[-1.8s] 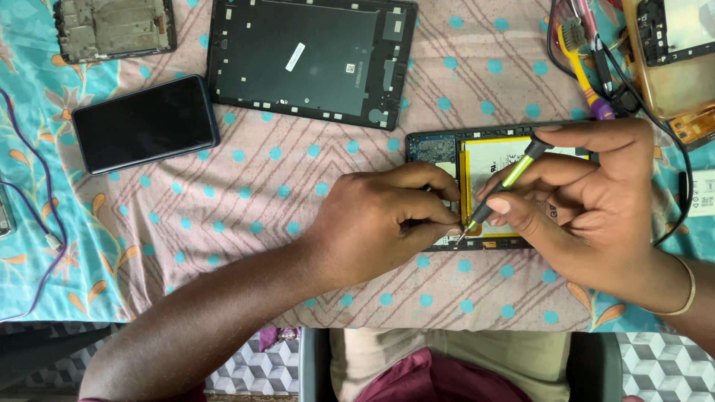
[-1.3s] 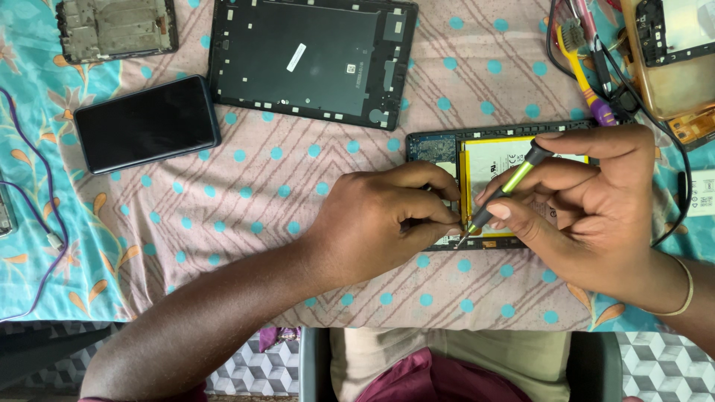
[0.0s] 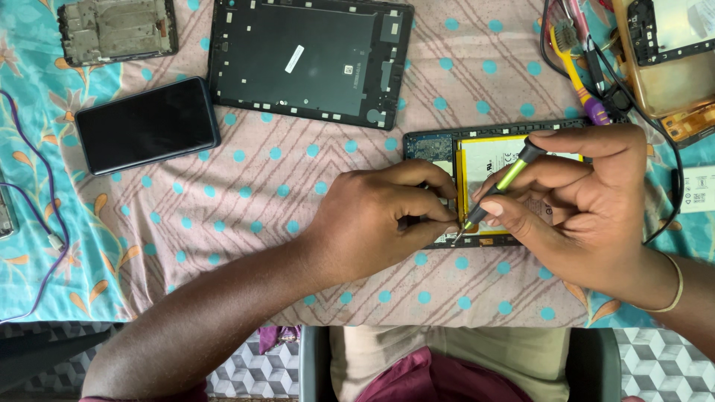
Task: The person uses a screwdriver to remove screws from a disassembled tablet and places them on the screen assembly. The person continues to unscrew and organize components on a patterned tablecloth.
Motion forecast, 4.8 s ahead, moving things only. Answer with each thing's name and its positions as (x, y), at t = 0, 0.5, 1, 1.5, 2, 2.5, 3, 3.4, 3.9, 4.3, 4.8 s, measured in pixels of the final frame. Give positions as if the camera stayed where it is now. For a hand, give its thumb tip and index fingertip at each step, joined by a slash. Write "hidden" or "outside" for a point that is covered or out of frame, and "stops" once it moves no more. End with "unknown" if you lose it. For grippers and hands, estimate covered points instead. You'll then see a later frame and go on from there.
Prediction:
green and black precision screwdriver: (499, 186) (498, 187) (496, 223) (462, 246) stops
right hand: (501, 201)/(550, 143) (500, 203)/(548, 146) (490, 247)/(508, 195) (466, 268)/(462, 253) (449, 264)/(447, 249) (459, 275)/(465, 257) (461, 269)/(467, 255) (470, 264)/(466, 251) (453, 269)/(459, 253) (462, 275)/(448, 253) (455, 266)/(450, 255)

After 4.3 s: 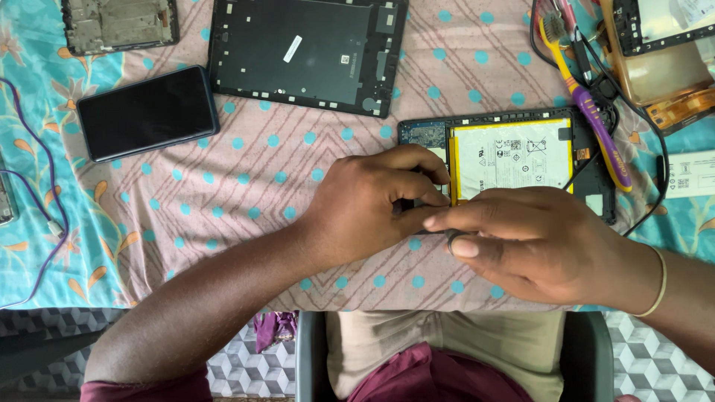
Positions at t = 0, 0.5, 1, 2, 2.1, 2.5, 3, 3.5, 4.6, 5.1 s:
left hand: (436, 217)/(439, 205) (436, 214)/(440, 204) (433, 217)/(439, 202) (436, 213)/(438, 204) (434, 213)/(436, 204) (436, 213)/(440, 203) (438, 205)/(440, 194) (436, 205)/(436, 193) (422, 202)/(416, 188) (421, 201)/(414, 183)
right hand: (457, 260)/(443, 233) (451, 251)/(445, 237) (471, 256)/(460, 229) (458, 242)/(452, 229) (453, 239)/(467, 229) (448, 260)/(437, 220) (460, 240)/(461, 229) (466, 250)/(467, 239) (454, 247)/(464, 223) (445, 250)/(458, 228)

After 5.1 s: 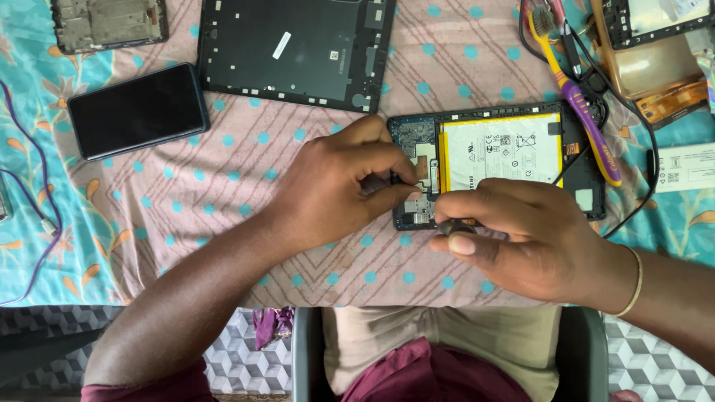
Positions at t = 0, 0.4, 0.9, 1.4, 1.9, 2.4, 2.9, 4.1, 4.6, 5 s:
green and black precision screwdriver: (450, 228) (451, 228) (498, 209) (507, 188) (554, 201) (554, 222) (521, 206) (380, 44) (379, 43) (461, 7)
left hand: (410, 196)/(402, 178) (415, 192)/(412, 169) (408, 211)/(408, 163) (411, 211)/(407, 168) (418, 213)/(400, 179) (414, 212)/(402, 181) (410, 219)/(402, 188) (408, 210)/(404, 183) (416, 211)/(390, 193) (405, 206)/(382, 194)
right hand: (432, 246)/(438, 224) (429, 246)/(442, 220) (477, 231)/(510, 172) (502, 194)/(566, 138) (533, 213)/(529, 179) (534, 225)/(535, 225) (503, 222)/(526, 187) (379, 76)/outside (379, 73)/outside (448, 53)/outside

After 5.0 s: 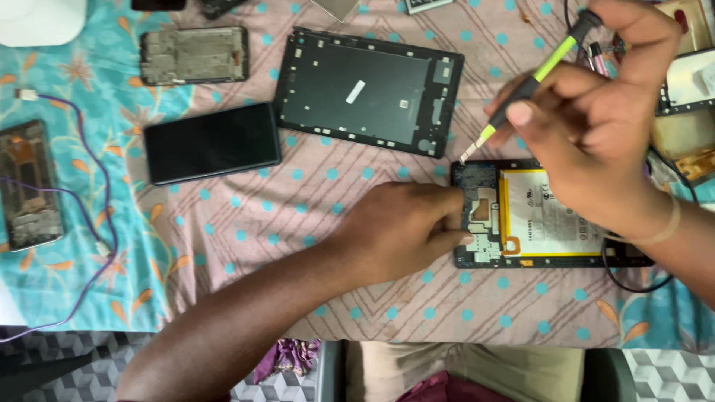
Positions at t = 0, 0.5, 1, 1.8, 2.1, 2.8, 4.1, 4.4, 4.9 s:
green and black precision screwdriver: (536, 78) (535, 189) (539, 189) (514, 178) (512, 177) (508, 177) (507, 176) (519, 169) (521, 208)
left hand: (463, 241)/(442, 230) (462, 240)/(443, 228) (448, 239)/(435, 215) (455, 249)/(445, 212) (456, 252)/(446, 215) (458, 249)/(445, 218) (441, 246)/(456, 232) (439, 245)/(449, 232) (452, 253)/(436, 230)
right hand: (520, 112)/(588, 30) (536, 212)/(568, 140) (541, 213)/(576, 144) (514, 195)/(543, 137) (511, 195)/(539, 139) (510, 196)/(536, 140) (509, 196)/(536, 140) (519, 190)/(554, 133) (523, 220)/(546, 180)

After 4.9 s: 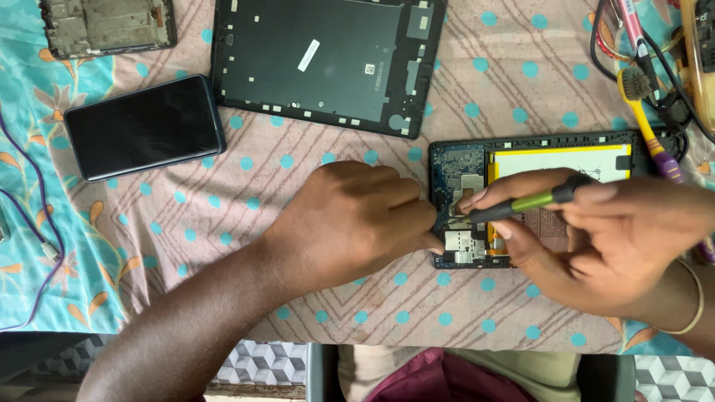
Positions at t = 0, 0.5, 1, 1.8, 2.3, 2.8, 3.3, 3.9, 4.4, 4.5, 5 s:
green and black precision screwdriver: (516, 204) (493, 225) (493, 229) (491, 234) (489, 238) (486, 242) (487, 245) (479, 247) (461, 240) (463, 237) (471, 245)
right hand: (518, 215)/(552, 172) (495, 239)/(497, 211) (492, 243)/(524, 217) (485, 248)/(507, 224) (481, 248)/(486, 241) (478, 250)/(492, 251) (478, 251)/(494, 257) (472, 253)/(475, 256) (456, 256)/(453, 237) (454, 252)/(453, 232) (455, 254)/(479, 249)

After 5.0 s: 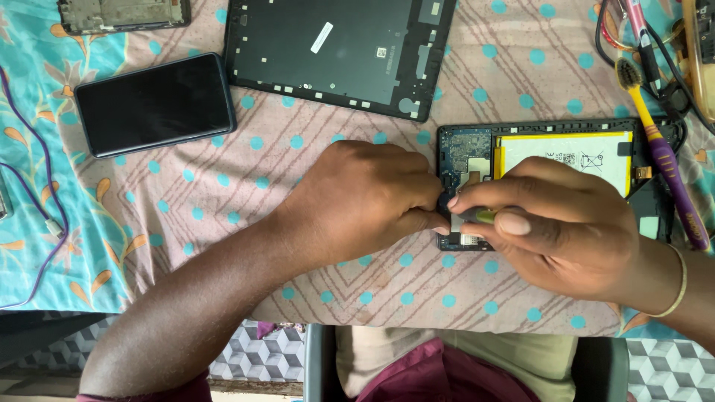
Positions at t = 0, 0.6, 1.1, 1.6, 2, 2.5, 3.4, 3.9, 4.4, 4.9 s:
right hand: (464, 232)/(498, 205) (463, 226)/(457, 212) (475, 225)/(476, 205) (468, 225)/(482, 205) (474, 220)/(473, 208) (471, 222)/(461, 208) (465, 239)/(476, 215) (465, 231)/(480, 213) (474, 228)/(483, 203) (468, 228)/(489, 214)

